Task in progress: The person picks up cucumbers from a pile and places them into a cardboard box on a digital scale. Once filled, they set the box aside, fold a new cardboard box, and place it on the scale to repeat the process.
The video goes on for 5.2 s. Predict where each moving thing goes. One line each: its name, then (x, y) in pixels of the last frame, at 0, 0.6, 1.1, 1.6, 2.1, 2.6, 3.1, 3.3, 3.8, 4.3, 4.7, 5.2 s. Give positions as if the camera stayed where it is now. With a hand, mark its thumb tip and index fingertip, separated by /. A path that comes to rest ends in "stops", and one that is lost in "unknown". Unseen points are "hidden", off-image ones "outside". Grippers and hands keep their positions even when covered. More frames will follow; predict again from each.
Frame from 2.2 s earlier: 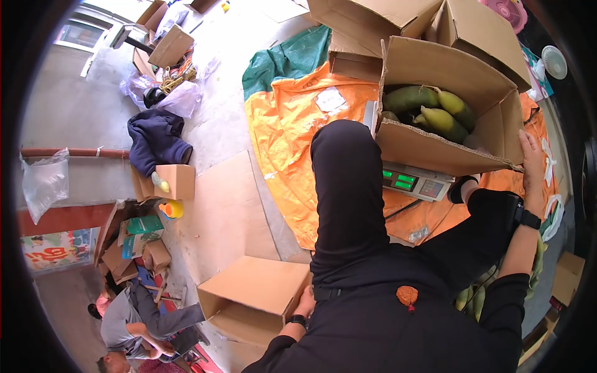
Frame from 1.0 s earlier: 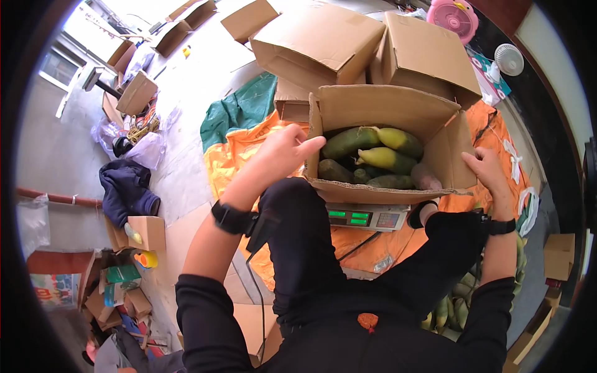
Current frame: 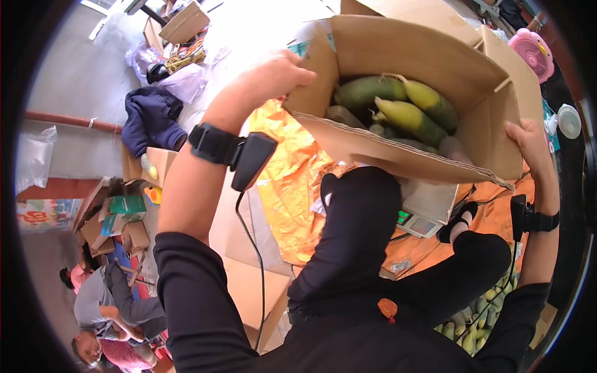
cardboard box of green vegetables: (406, 103) (216, 193) (224, 264) (230, 258) (311, 283) stops
open cardboard box: (410, 14) (410, 14) (410, 14) (410, 14) (410, 14) (410, 14) (417, 26) (408, 29) (387, 20) (446, 120) (450, 149) (446, 152)
left hand: (312, 77)/(299, 86) (160, 208)/(153, 209) (184, 266)/(177, 268) (187, 267)/(182, 267) (232, 170)/(231, 166) (420, 53)/(413, 58) (425, 33)/(425, 37) (417, 25)/(416, 29) (386, 63)/(381, 48) (439, 181)/(439, 170) (442, 203)/(443, 195) (443, 213)/(449, 202)
right hand: (508, 124)/(505, 135) (291, 182)/(303, 183) (258, 262)/(267, 259) (415, 164)/(421, 176) (443, 176)/(444, 177) (439, 191)/(442, 186) (442, 195)/(445, 189) (440, 193)/(444, 186) (511, 170)/(509, 166) (538, 188)/(537, 182) (540, 198)/(539, 192) (542, 204)/(540, 199)

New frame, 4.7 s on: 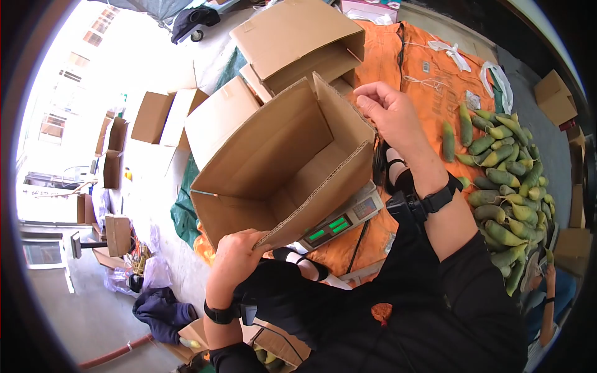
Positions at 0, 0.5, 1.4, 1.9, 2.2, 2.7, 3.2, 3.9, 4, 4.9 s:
curved green cucumber: (490, 214) (490, 214) (490, 214) (490, 214) (490, 214) (490, 214) (486, 214) (406, 147) (318, 201) (271, 195)
left hand: (269, 247)/(270, 236) (278, 250)/(279, 235) (346, 253)/(345, 240) (347, 256)/(346, 243) (350, 255)/(349, 244) (343, 258)/(340, 248) (347, 255)/(347, 242) (298, 250)/(252, 184) (295, 238)/(240, 170) (270, 191)/(267, 182)
right hand: (360, 100)/(356, 97) (368, 101)/(364, 99) (386, 111)/(379, 108) (469, 198)/(468, 199) (497, 225)/(499, 223) (506, 220)/(503, 219) (506, 204)/(502, 206) (514, 112)/(496, 137) (435, 134)/(406, 181) (455, 190)/(454, 190)

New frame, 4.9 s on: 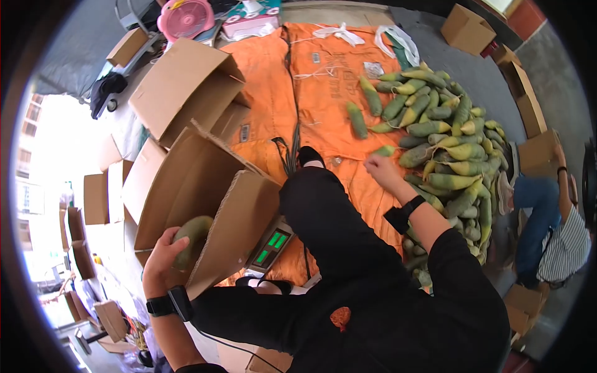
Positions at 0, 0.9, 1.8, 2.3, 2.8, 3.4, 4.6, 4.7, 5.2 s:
curved green cucumber: (191, 239) (209, 229) (216, 242) hidden hidden hidden hidden hidden hidden
green cucumber: hidden (384, 173) (365, 173) (250, 150) (194, 227) hidden hidden hidden hidden
green cucumber: (451, 182) (451, 182) (451, 182) (451, 182) (451, 182) (451, 182) (451, 178) (444, 182) (362, 132)
left hand: (184, 237)/(183, 229) (202, 224)/(204, 224) (192, 204)/(198, 200) (179, 245)/(162, 192) (186, 250)/(182, 225) (210, 263)/(209, 250) (188, 261)/(187, 248) (188, 261)/(187, 248) (179, 260)/(172, 240)
right hand: (367, 165)/(366, 165) (386, 185)/(395, 172) (366, 181)/(367, 177) (275, 165)/(246, 127) (239, 187)/(224, 164) (406, 195)/(406, 194) (444, 178)/(436, 181) (438, 186)/(430, 187) (386, 158)/(378, 141)

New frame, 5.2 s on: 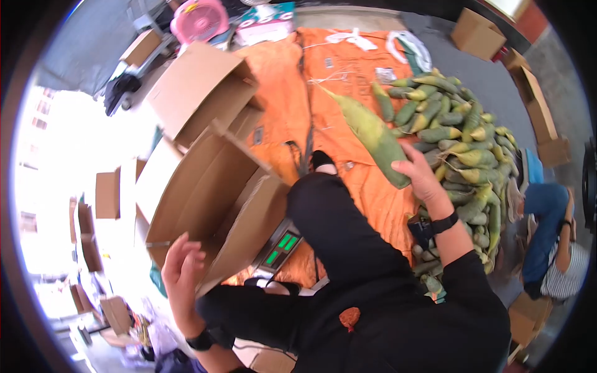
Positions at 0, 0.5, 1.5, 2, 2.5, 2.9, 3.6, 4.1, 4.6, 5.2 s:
green cucumber: (371, 135) (192, 205) hidden hidden (233, 200) stops
green cucumber: (474, 205) (474, 205) (474, 205) (476, 204) (462, 201) (412, 178) (187, 216) (169, 229) hidden hidden
left hand: (191, 254)/(185, 235) (115, 262)/(127, 238) (194, 229)/(196, 219) (192, 250)/(191, 238) (192, 248)/(190, 236) (191, 256)/(189, 243) (128, 243)/(146, 235) (108, 240)/(131, 252) (215, 212)/(216, 233) (203, 235)/(208, 239)
right hand: (395, 162)/(388, 145) (216, 209)/(206, 187) (448, 212)/(447, 211) (459, 209)/(471, 218) (455, 200)/(451, 204) (419, 188)/(414, 189) (221, 206)/(209, 183) (226, 158)/(220, 145) (385, 196)/(384, 195) (443, 217)/(454, 207)

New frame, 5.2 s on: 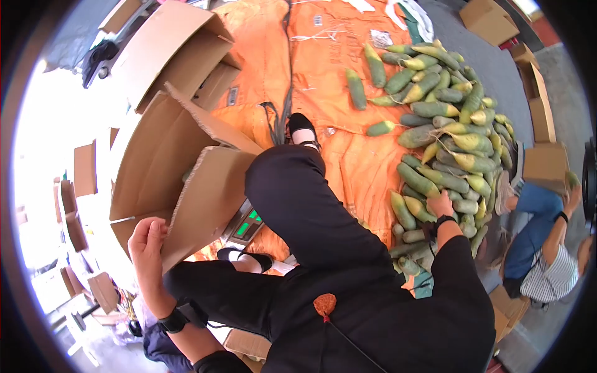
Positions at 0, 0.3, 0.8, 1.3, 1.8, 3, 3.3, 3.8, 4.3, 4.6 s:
green cucumber: (418, 180) (411, 178) (394, 179) (241, 140) (83, 285) hidden hidden hidden hidden hidden
pale green cucumber: hidden hidden hidden hidden hidden (432, 197) (429, 195) (368, 124) (167, 219) (151, 217)
left hand: (155, 222)/(162, 225) (160, 220)/(167, 222) (154, 224)/(161, 224) (135, 229)/(134, 214) (163, 255)/(137, 213) (153, 228)/(152, 215) (156, 234)/(154, 220) (145, 240)/(142, 225) (150, 253)/(121, 222) (147, 241)/(131, 221)
right hand: (429, 200)/(442, 191) (421, 196)/(437, 190) (405, 183)/(410, 188) (355, 124)/(348, 108) (150, 233)/(157, 196) (430, 205)/(442, 198) (424, 204)/(426, 204) (384, 140)/(372, 134) (143, 237)/(141, 221) (246, 141)/(238, 133)

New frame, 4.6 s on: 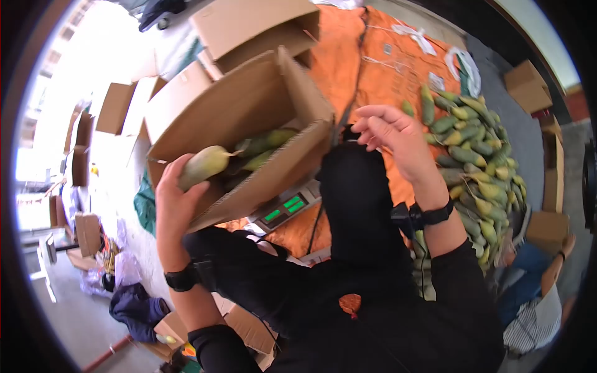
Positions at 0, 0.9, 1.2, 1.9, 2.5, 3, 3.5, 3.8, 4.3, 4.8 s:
pale green cucumber: (204, 166) (227, 176) (234, 179) stops
green cucumber: hidden (418, 226) (418, 231) (416, 244) (425, 192) (292, 46) hidden hidden hidden hidden
left hand: (202, 186)/(192, 158) (225, 182)/(223, 178) (223, 181)/(223, 177) (226, 185)/(222, 181) (223, 195)/(219, 187) (224, 198)/(220, 189) (228, 195)/(228, 190) (228, 193)/(229, 187) stops
right hand: (373, 122)/(360, 115) (416, 224)/(419, 216) (407, 226)/(410, 221) (411, 232)/(415, 233) (445, 197)/(446, 202) outside/(413, 1) (301, 125)/(305, 124) (424, 149)/(424, 149) (439, 253)/(446, 243) (434, 260)/(443, 248)

